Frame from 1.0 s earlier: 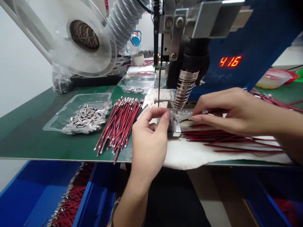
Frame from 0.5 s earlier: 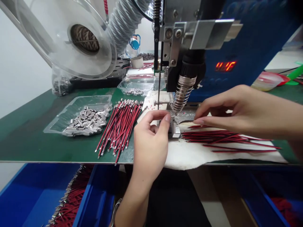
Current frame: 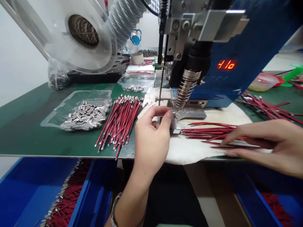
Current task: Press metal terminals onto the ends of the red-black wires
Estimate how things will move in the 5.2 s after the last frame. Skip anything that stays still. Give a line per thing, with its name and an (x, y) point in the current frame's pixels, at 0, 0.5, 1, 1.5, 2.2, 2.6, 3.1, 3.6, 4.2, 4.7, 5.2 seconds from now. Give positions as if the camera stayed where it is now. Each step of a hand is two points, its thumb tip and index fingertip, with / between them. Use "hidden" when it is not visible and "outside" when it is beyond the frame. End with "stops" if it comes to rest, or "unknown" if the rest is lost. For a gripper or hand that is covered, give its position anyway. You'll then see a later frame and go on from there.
red-black wire: (234, 141) (236, 143) (224, 139) (235, 134) (229, 131) (236, 128) (234, 133) (231, 128) (230, 126) (227, 127) (223, 125)
right hand: (229, 147)/(223, 148) (230, 147)/(224, 148) (212, 141)/(208, 144) (227, 137)/(218, 135) (219, 133)/(212, 136) (227, 132)/(221, 133) (222, 134)/(216, 137) (222, 130)/(216, 136) (219, 129)/(216, 135) (212, 127)/(206, 131) unknown

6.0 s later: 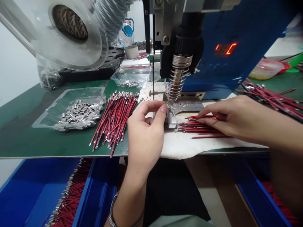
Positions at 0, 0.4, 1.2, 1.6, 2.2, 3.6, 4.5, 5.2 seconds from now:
red-black wire: (215, 117) (217, 115) (219, 113) (228, 122) (228, 132) (228, 130) (224, 133) (215, 129)
bunch of red-black wires: (210, 129) (210, 129) (210, 129) (206, 127) (204, 127) (205, 128) (202, 128) (202, 128)
right hand: (199, 117)/(196, 122) (205, 114)/(197, 119) (207, 114)/(204, 119) (207, 124)/(202, 127) (207, 130)/(202, 137) (203, 127)/(196, 131) (204, 131)/(200, 138) (195, 127)/(190, 133)

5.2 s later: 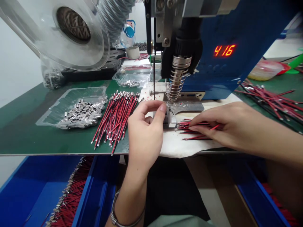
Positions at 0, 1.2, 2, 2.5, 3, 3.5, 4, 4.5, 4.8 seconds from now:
red-black wire: (214, 128) (232, 132) (233, 132) (233, 129) (214, 117) (195, 105) (195, 101) (195, 106) (195, 107)
bunch of red-black wires: (201, 127) (204, 127) (205, 127) (206, 126) (193, 125) stops
right hand: (194, 126)/(189, 132) (210, 133)/(206, 138) (211, 132)/(208, 139) (215, 126)/(210, 134) unknown

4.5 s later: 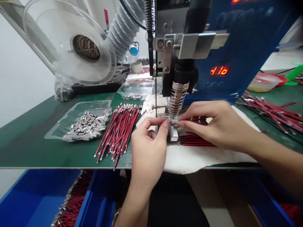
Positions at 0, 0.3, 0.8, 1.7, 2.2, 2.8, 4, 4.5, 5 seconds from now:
right hand: (178, 122)/(179, 127) (177, 122)/(180, 127) (174, 121)/(179, 127) (171, 122)/(179, 127) (171, 121)/(179, 127) (174, 119)/(179, 127) (177, 121)/(179, 127) stops

